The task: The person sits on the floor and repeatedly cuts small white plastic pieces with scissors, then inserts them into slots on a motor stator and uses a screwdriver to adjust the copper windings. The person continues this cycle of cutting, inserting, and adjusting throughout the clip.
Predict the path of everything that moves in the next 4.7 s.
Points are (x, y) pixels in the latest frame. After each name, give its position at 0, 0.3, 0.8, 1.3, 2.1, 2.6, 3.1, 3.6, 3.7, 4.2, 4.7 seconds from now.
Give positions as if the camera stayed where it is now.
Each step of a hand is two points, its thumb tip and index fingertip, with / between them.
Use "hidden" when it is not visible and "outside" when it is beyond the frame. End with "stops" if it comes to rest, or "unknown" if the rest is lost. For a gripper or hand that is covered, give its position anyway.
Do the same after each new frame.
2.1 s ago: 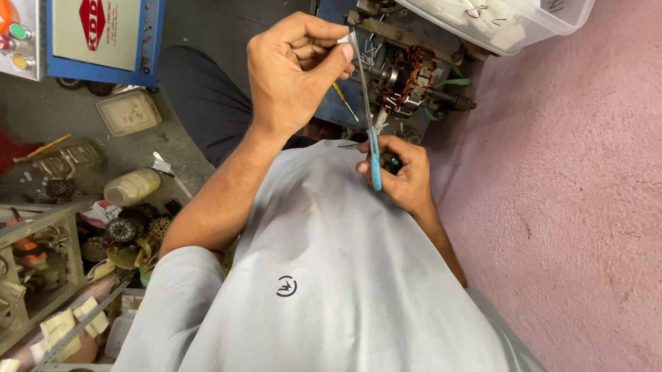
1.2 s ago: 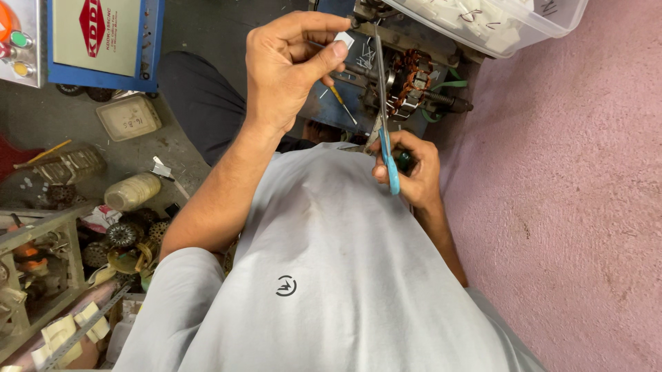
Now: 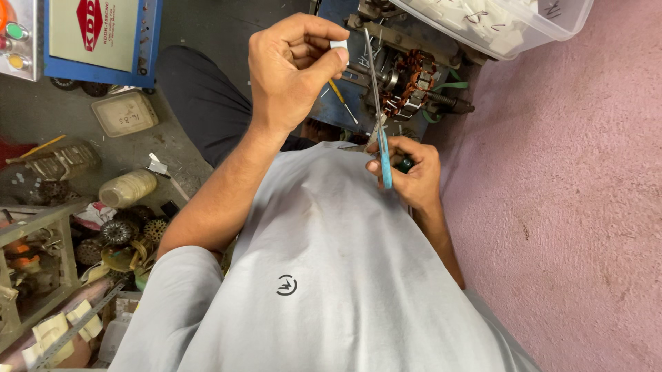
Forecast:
blue-handled scissors: (381, 126) (373, 135) (373, 132) (379, 140) (381, 131) hidden hidden hidden hidden hidden hidden
green-handled screwdriver: (404, 163) (398, 164) (399, 164) (403, 163) (424, 175) (422, 151) (424, 157) (420, 158) (426, 154) (429, 154) (427, 159)
small white plastic piece: (338, 45) (338, 45) (337, 46) (345, 50) (388, 119) (399, 126) (401, 125) (403, 129) (405, 125) (408, 130) (405, 124)
left hand: (343, 47)/(344, 33) (334, 48)/(342, 8) (338, 42)/outside (345, 48)/outside (386, 110)/(387, 107) (398, 121)/(398, 117) (397, 121)/(400, 118) (400, 126)/(400, 120) (401, 120)/(401, 116) (404, 134)/(406, 128) (402, 123)/(405, 119)
right hand: (368, 163)/(372, 148) (362, 169)/(366, 153) (360, 168)/(365, 149) (378, 169)/(386, 155) (383, 139)/(396, 125) (402, 129)/(409, 126) (404, 130)/(411, 124) (407, 129)/(410, 129) (407, 128)/(414, 124) (408, 130)/(418, 120) (406, 131)/(414, 125)

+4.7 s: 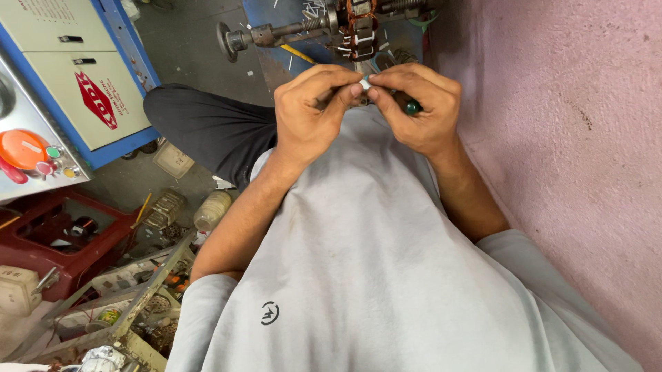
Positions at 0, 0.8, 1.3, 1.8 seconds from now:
green-handled screwdriver: (412, 106) (418, 94) (427, 64) (433, 80)
small white plastic piece: (364, 83) (372, 77) (387, 34) (384, 50)
left hand: (357, 85)/(360, 78) (361, 82)/(360, 74) (365, 39)/(360, 16) (379, 50)/(375, 43)
right hand: (371, 88)/(376, 77) (373, 84)/(379, 64) (390, 39)/(400, 29) (388, 54)/(398, 48)

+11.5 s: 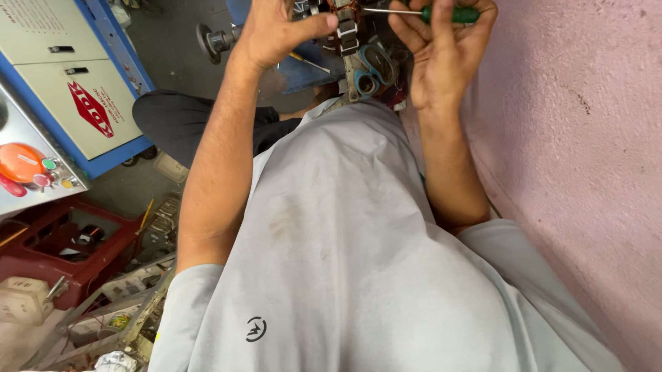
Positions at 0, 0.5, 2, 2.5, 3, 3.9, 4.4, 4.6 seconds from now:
blue-handled scissors: (365, 68) (365, 68) (365, 68) (365, 68) (365, 68) (359, 76) (371, 75) (386, 86)
green-handled screwdriver: (432, 14) (425, 35) (415, 9) hidden hidden hidden (433, 113) (389, 125)
small white plastic piece: hidden hidden hidden hidden hidden (248, 106) (224, 104) (207, 106)
right hand: (438, 2)/outside (398, 27)/(456, 24) (387, 3)/outside unknown

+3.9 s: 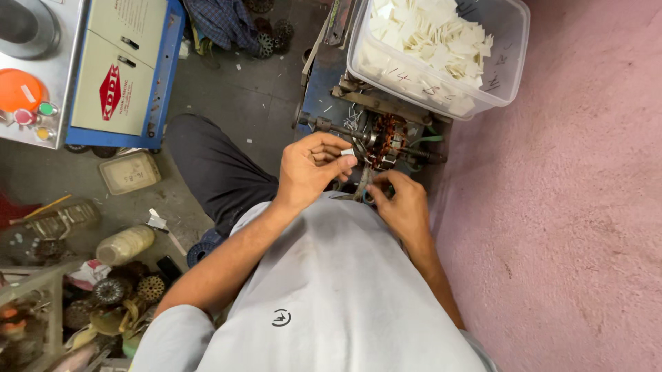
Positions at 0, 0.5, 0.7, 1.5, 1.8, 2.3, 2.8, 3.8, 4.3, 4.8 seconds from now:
blue-handled scissors: (370, 184) (368, 189) (382, 200) (362, 198) (374, 190) (368, 192) (363, 193) (370, 194) (357, 194) (361, 194)
green-handled screwdriver: hidden (422, 228) (403, 217) (381, 219) (392, 216) (387, 216) (383, 217) (391, 220) (376, 218) (382, 218)
small white plastic piece: (348, 153) (333, 143) (329, 138) (321, 131) (317, 133) (319, 128) stops
left hand: (350, 159)/(349, 146) (333, 147)/(332, 132) (329, 141)/(328, 128) (323, 135)/(321, 122) (322, 136)/(323, 122) (321, 130)/(319, 118) (325, 131)/(321, 123) (322, 130)/(325, 121) (322, 126)/(305, 103) (324, 128)/(308, 106)
right hand: (370, 184)/(377, 177) (381, 208)/(382, 192) (379, 225)/(380, 210) (350, 224)/(353, 211) (360, 220)/(362, 205) (358, 222)/(358, 209) (351, 223)/(354, 205) (364, 226)/(363, 211) (347, 223)/(350, 208) (350, 223)/(354, 207)

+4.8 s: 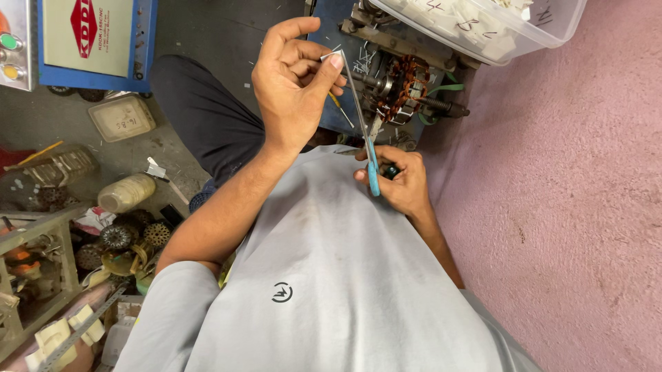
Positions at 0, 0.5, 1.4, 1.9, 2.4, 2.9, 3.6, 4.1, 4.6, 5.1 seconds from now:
blue-handled scissors: (368, 142) (388, 145) (391, 111) stops
green-handled screwdriver: (391, 170) (400, 167) (417, 161) (417, 159) (431, 150) (423, 160) (418, 164) (436, 159) (438, 156) (439, 138)
small white plastic piece: (332, 56) (378, 103) (395, 133) (394, 134) (405, 132) (399, 134) (402, 130) (408, 134) (419, 124) (434, 98)
left hand: (337, 56)/(318, 23) (369, 97)/(371, 90) (390, 130)/(393, 124) (391, 132)/(394, 126) (398, 138)/(402, 131) (396, 132)/(397, 127) (396, 131)/(400, 127) (403, 136)/(408, 126) (412, 124)/(419, 114) (405, 95)/(414, 73)
right hand: (355, 174)/(361, 156) (383, 150)/(398, 137) (397, 137)/(403, 133) (398, 134)/(401, 130) (405, 130)/(411, 125) (402, 136)/(409, 131) (405, 134)/(410, 128) (404, 138)/(415, 129) (420, 127)/(429, 122) (431, 104)/(443, 103)

